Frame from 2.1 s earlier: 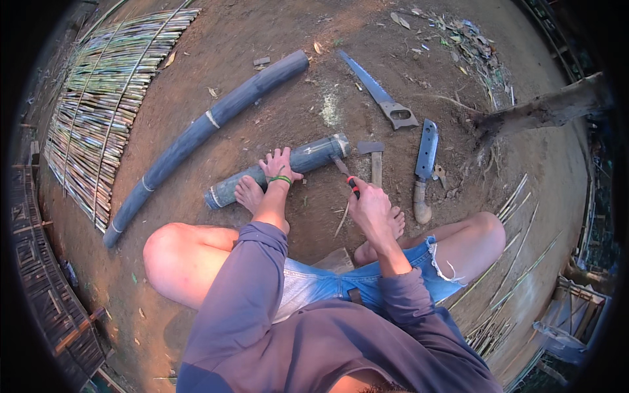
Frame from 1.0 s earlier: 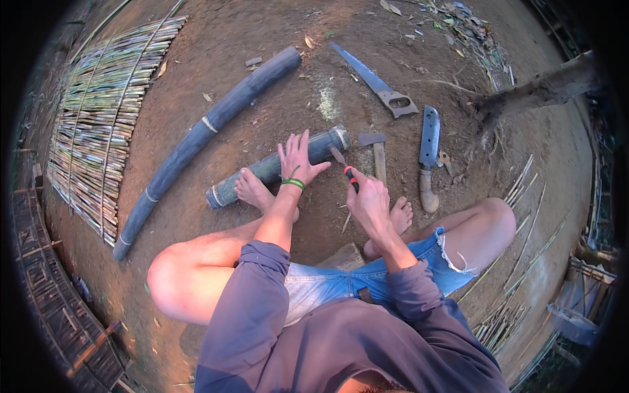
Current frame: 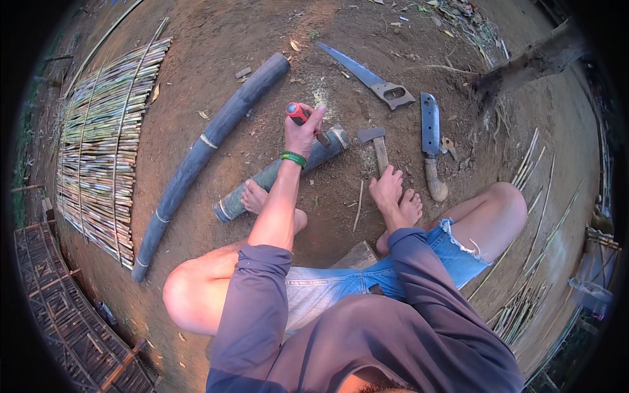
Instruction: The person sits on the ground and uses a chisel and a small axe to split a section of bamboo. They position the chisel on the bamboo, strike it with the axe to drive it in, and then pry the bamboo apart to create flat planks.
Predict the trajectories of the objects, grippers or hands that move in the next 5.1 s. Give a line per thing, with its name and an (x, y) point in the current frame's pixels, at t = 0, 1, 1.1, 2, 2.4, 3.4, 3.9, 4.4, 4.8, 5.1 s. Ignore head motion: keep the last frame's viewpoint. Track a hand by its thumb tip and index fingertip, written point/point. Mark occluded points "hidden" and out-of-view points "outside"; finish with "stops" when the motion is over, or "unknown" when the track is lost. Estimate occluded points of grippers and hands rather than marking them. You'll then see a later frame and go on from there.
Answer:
chisel with red and black handle: (307, 123) (316, 124) (313, 124) (316, 127) (316, 127) (321, 132) (323, 129) (318, 119) stops
small axe with wooden handle: (379, 151) (379, 151) (379, 151) (379, 151) (379, 151) (379, 150) (384, 110) (381, 128) (390, 125) (389, 125)
left hand: (323, 107)/(315, 117) (337, 118)/(327, 128) (335, 118)/(326, 129) (336, 123)/(328, 132) (337, 123)/(328, 132) (342, 130)/(334, 136) (341, 128)/(333, 132) (337, 120)/(331, 126) stops
right hand: (375, 180)/(389, 170) (378, 180)/(389, 169) (378, 180)/(389, 169) (378, 180)/(389, 169) (379, 180)/(389, 169) (378, 180)/(388, 167) (378, 138)/(379, 129) (379, 160)/(380, 146) (386, 153)/(385, 144) (384, 154)/(384, 144)

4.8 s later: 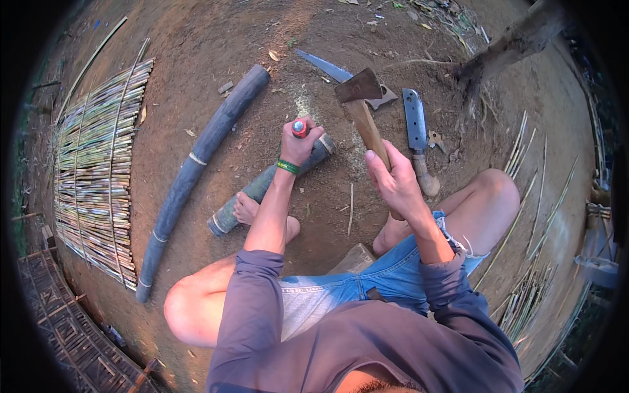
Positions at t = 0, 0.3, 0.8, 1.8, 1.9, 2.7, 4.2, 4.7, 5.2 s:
chisel with red and black handle: (301, 130) (301, 130) (299, 132) (306, 140) (307, 140) (308, 136) (319, 136) (326, 141) (319, 158)
small axe with wooden handle: (367, 126) (365, 126) (363, 126) (359, 129) (358, 128) (340, 147) (376, 107) (378, 145) (360, 164)
left hand: (320, 128)/(314, 135) (320, 128)/(315, 136) (319, 131)/(313, 138) (325, 138)/(317, 143) (325, 137)/(318, 143) (323, 134)/(320, 136) (335, 132)/(324, 137) (341, 133)/(330, 141) (315, 175)/(282, 146)
right hand: (368, 154)/(368, 145) (367, 156)/(366, 145) (364, 155)/(363, 145) (361, 158)/(361, 147) (361, 159)/(362, 147) (355, 180)/(356, 158) (372, 138)/(366, 138) (374, 153)/(383, 154) (319, 166)/(325, 153)

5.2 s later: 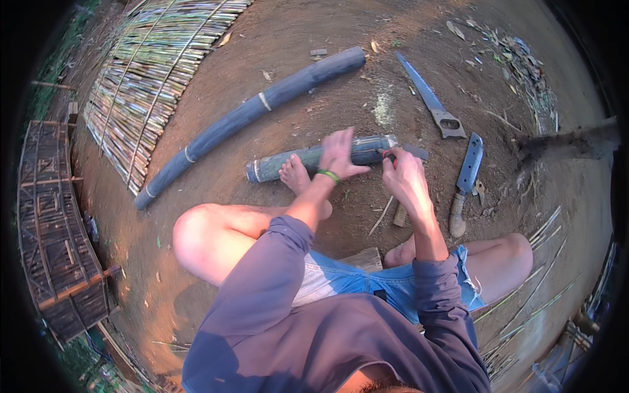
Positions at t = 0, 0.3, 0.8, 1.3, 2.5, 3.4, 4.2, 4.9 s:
chisel with red and black handle: (387, 154) (389, 177) (381, 190) (387, 181) (393, 189) (366, 182) (362, 177) (350, 184)
short green bamboo section: (321, 157) (324, 161) (324, 159) (321, 160) (354, 140) (386, 137) stops
left hand: (367, 168)/(352, 128) (334, 175)/(326, 150) (332, 172)/(325, 149) (337, 172)/(329, 143) (310, 169)/(298, 145) (332, 172)/(321, 150) (338, 170)/(319, 145) (337, 172)/(316, 146)
right hand: (386, 160)/(393, 153) (387, 188)/(392, 183) (374, 212)/(391, 190) (387, 202)/(397, 199) (395, 211)/(402, 201) (371, 199)/(373, 181) (364, 196)/(366, 180) (352, 201)/(356, 186)

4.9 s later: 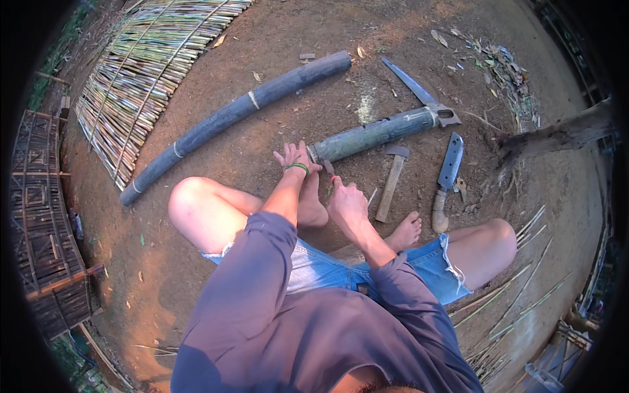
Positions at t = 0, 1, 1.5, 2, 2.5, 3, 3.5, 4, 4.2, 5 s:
chisel with red and black handle: (333, 177) (349, 176) (348, 174) (345, 167) (345, 162) (343, 157) (347, 160) (345, 169) (348, 173) (339, 188)
small axe with wooden handle: (393, 177) (395, 171) (400, 163) (396, 163) (372, 185) (394, 181) (420, 203) (407, 160) (402, 168) (382, 166)
left hand: (321, 169)/(302, 144) (366, 175)/(353, 172) (365, 168)/(351, 169) (360, 164)/(347, 164) (357, 157)/(345, 158) (355, 154)/(344, 155) (358, 155)/(347, 157) (358, 162)/(346, 165) (354, 171)/(346, 166) (319, 167)/(309, 150)
right hand: (336, 194)/(340, 180) (379, 186)/(402, 180) (392, 171)/(401, 175) (395, 183)/(393, 183) (382, 202)/(385, 192) (392, 198)/(391, 198) (393, 204)/(394, 194) (401, 174)/(406, 179) (389, 166)/(405, 164) (339, 203)/(349, 201)

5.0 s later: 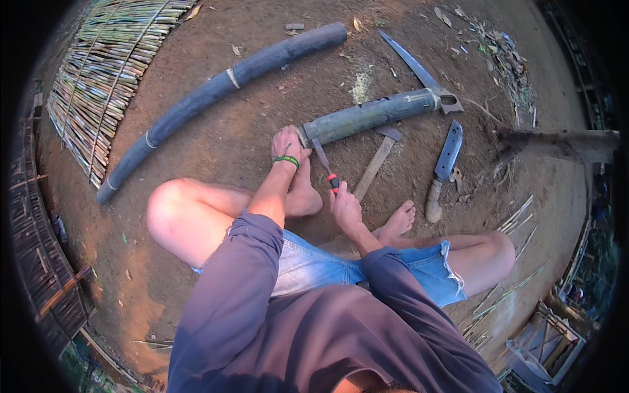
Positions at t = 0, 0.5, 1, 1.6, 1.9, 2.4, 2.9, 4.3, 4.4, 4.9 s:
chisel with red and black handle: (330, 175) (337, 167) (360, 166) (346, 162) (345, 165) (348, 171) (351, 178) (344, 164) (348, 165) (336, 151)
small axe with wooden handle: (374, 162) (374, 162) (374, 162) (374, 162) (374, 162) (374, 162) (383, 153) (403, 168) (416, 164) (407, 161)
left hand: (308, 151)/(295, 132) (309, 149)/(295, 128) (314, 141)/(297, 115) (308, 138)/(302, 119) (309, 138)/(303, 119) (347, 170)/(344, 149) (370, 180)/(359, 176) (363, 165)/(350, 161) (363, 164)/(350, 160) (327, 159)/(313, 129)
right hand: (331, 191)/(341, 189) (342, 181)/(354, 179) (366, 182)/(372, 173) (353, 179)/(356, 164) (349, 182)/(353, 169) (347, 140)/(361, 122) (372, 167)/(389, 164) (415, 171)/(413, 166) (419, 169)/(418, 165) (335, 166)/(343, 173)

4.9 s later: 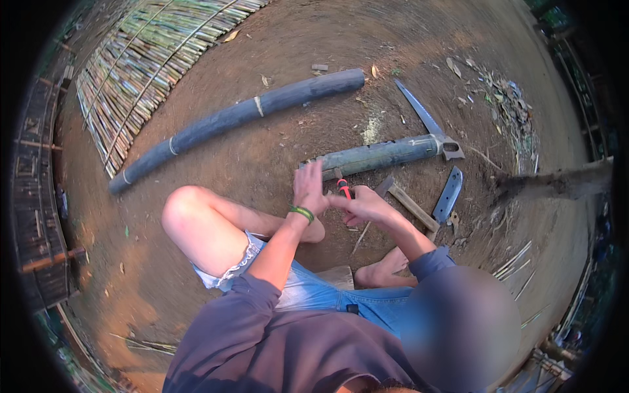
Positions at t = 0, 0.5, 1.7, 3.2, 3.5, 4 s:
chisel with red and black handle: (343, 186) (345, 203) (337, 177) (455, 130) (407, 175) (359, 207)
short green bamboo section: (371, 157) (378, 157) (366, 129) (369, 136) stops
left hand: (334, 193)/(324, 164) (321, 187)/(307, 162) (321, 182)/(303, 159) stops
right hand: (340, 198)/(347, 206) (343, 225)/(348, 223) (327, 182)/(332, 191) (430, 136)/(435, 146) (396, 186)/(400, 193) (387, 186)/(404, 172)

